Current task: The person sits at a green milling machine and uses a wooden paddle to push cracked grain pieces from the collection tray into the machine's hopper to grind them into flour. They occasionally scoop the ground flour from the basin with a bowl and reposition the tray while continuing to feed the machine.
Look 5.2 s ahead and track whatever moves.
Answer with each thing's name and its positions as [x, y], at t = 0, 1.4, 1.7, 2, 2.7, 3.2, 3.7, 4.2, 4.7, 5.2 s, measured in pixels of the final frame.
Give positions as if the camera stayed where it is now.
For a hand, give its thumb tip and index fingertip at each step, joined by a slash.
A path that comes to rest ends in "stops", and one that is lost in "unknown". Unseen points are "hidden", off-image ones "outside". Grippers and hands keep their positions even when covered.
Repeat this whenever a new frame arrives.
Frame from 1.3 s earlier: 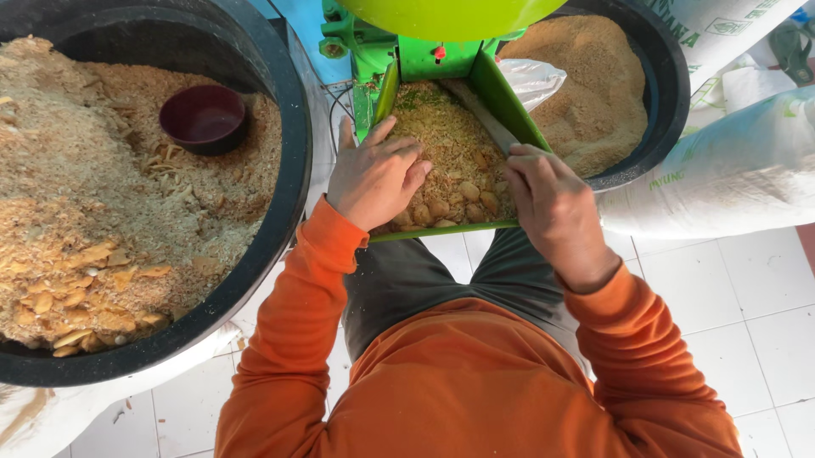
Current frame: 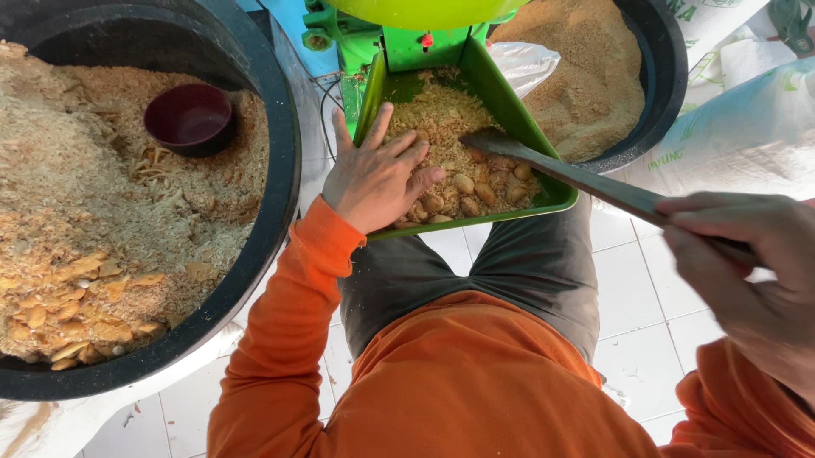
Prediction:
wooden paddle: [599, 186] [511, 119] [557, 118] [549, 136] [603, 102] [568, 84] hidden hidden hidden hidden
clear plastic spout bag: [523, 66] [523, 66] [523, 66] [523, 66] [543, 63] [537, 61] [543, 50] [534, 50] [542, 47] [532, 39]
left hand: [440, 172]/[422, 143] [397, 160]/[400, 140] [382, 149]/[396, 129] [405, 137]/[424, 104] [510, 87]/[518, 76] [516, 73]/[522, 51] [521, 70]/[524, 49] [513, 73]/[515, 54] [519, 75]/[522, 53] [518, 76]/[515, 58]
right hand: [677, 237]/[689, 225] [527, 164]/[539, 152] [629, 155]/[647, 150] [618, 171]/[635, 173] [637, 106]/[641, 110] [607, 65]/[604, 73] [525, 57]/[515, 58] [488, 70]/[477, 60] [513, 76]/[502, 77] [455, 58]/[448, 52]

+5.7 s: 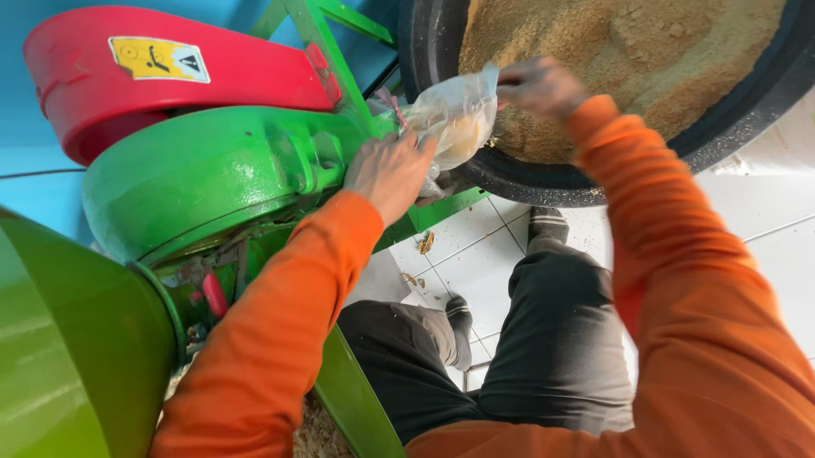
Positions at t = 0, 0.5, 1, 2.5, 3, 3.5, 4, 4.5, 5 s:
wooden paddle: hidden hidden [564, 101] [558, 169] [543, 169] [575, 165] [567, 125] [620, 67] [657, 122]
clear plastic spout bag: [451, 118] [443, 102] [462, 109] [450, 100] [455, 98] [479, 129] [453, 120] stops
left hand: [415, 164]/[422, 150] [471, 108]/[479, 104] [477, 86]/[489, 60] [464, 114]/[468, 108] [471, 99]/[480, 87] [510, 112]/[534, 69] [468, 280]/[474, 207] [346, 408]/[317, 374] [301, 435]/[269, 412]
right hand: [479, 91]/[473, 81] [410, 135]/[401, 135] [598, 81]/[595, 74] [592, 186]/[597, 170] [560, 184]/[564, 162] [600, 164]/[596, 163] [594, 123]/[585, 117] [637, 91]/[656, 77] [679, 158]/[692, 139]

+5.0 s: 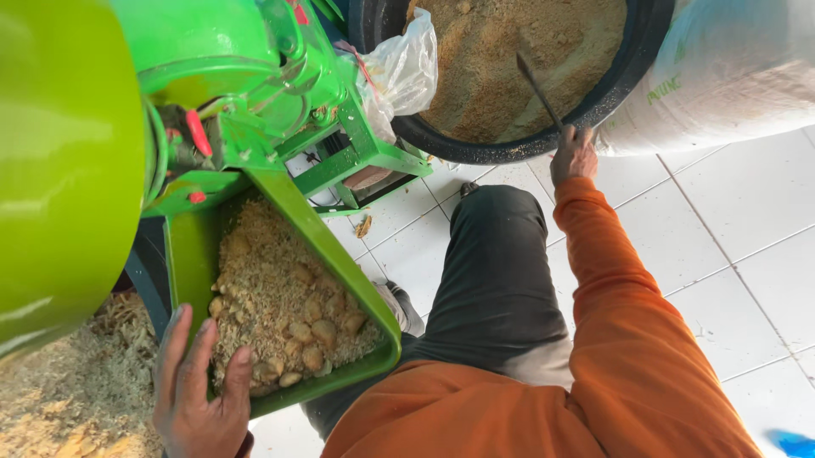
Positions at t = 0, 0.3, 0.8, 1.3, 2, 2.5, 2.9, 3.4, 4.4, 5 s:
wooden paddle: [544, 99] [539, 106] [570, 143] [294, 345] [216, 362] [209, 335] [225, 368] [243, 342] [185, 375] [177, 369]
left hand: [245, 350]/[210, 325] [246, 348]/[224, 320] [258, 332]/[248, 306] [265, 312]/[252, 286] [254, 277]/[247, 258] [256, 247]/[251, 243] [266, 220]/[270, 215] [262, 309]/[254, 279] [287, 306]/[279, 268] [288, 299]/[280, 270]
right hand: [560, 128]/[567, 112] [560, 131]/[560, 114] [679, 241]/[692, 197] [372, 390]/[378, 373] [269, 394]/[269, 405] [266, 375]/[262, 383] [290, 399]/[293, 417] [302, 375]/[294, 388] [253, 407]/[249, 437] [238, 394]/[226, 421]

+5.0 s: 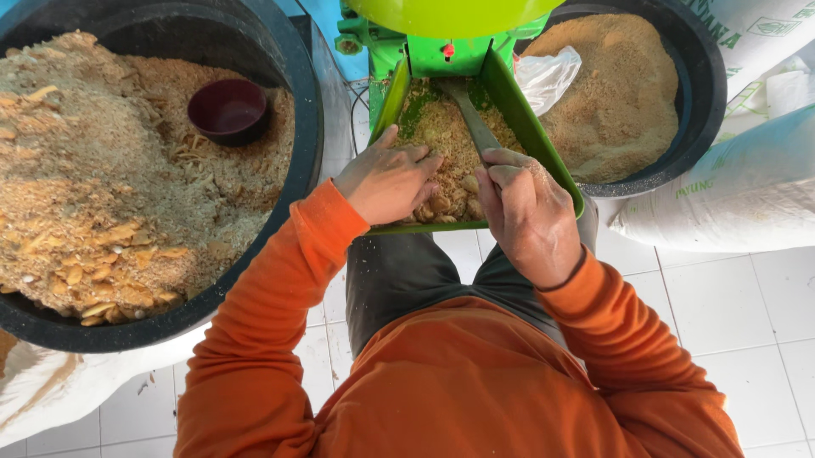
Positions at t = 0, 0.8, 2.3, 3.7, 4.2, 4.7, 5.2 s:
wooden paddle: [480, 132] [533, 157] [484, 149] [468, 176] [615, 194] [577, 178] [516, 147]
left hand: [430, 188]/[429, 165] [424, 124]/[417, 129] [419, 157]/[414, 139] [408, 179]/[398, 173] [447, 196]/[462, 180] [449, 160]/[438, 141] [431, 160]/[424, 134]
right hand: [490, 182]/[506, 182] [565, 214]/[588, 208] [509, 202]/[525, 200] [480, 218]/[492, 213] [688, 246]/[711, 243] [621, 212]/[648, 210] [537, 199]/[550, 194]

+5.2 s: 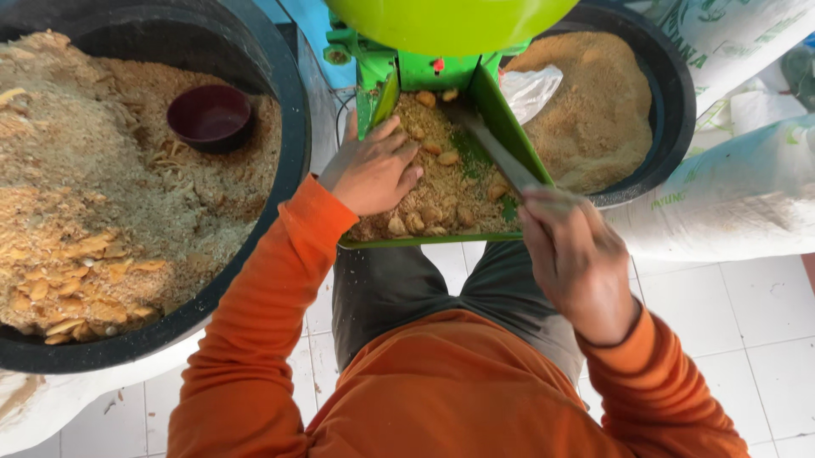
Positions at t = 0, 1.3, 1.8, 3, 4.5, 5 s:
wooden paddle: [506, 162] [463, 187] [458, 207] [494, 155] [522, 184] [504, 159]
left hand: [419, 171]/[412, 145] [395, 175]/[385, 165] [397, 174]/[392, 173] [404, 194]/[402, 172] [408, 198]/[406, 178] [404, 195]/[405, 178]
right hand: [526, 212]/[539, 208] [486, 238]/[498, 232] [511, 277]/[528, 275] [514, 210]/[526, 206] [562, 244]/[573, 235] [527, 207]/[539, 202]

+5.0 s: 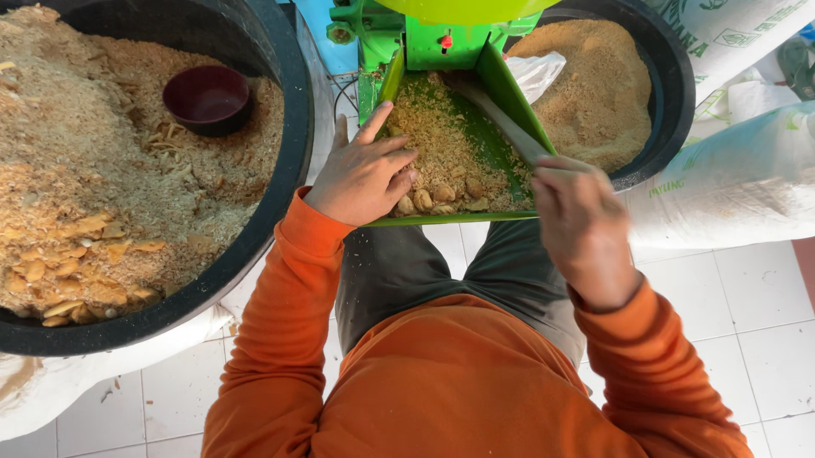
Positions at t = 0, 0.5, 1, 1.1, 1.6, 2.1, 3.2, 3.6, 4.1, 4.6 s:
wooden paddle: [516, 135] [528, 155] [496, 168] [486, 173] [476, 160] [490, 143] [510, 137] [538, 154] [529, 153] [608, 173]
left hand: [410, 176]/[410, 159] [395, 187]/[392, 173] [395, 155]/[387, 162] [393, 161]/[390, 166] [385, 156]/[382, 161] [392, 118]/[395, 114] [396, 93]/[398, 95] [412, 86]/[412, 94] [451, 207]/[468, 186] [422, 124]/[419, 126]
right hand: [538, 184]/[551, 178] [574, 199]/[598, 191] [536, 200]/[562, 194] [522, 201]/[545, 193] [490, 204]/[506, 205] [498, 190]/[514, 186] [530, 197]/[544, 187] [565, 211]/[588, 209] [542, 191]/[558, 187] [684, 253]/[707, 253]

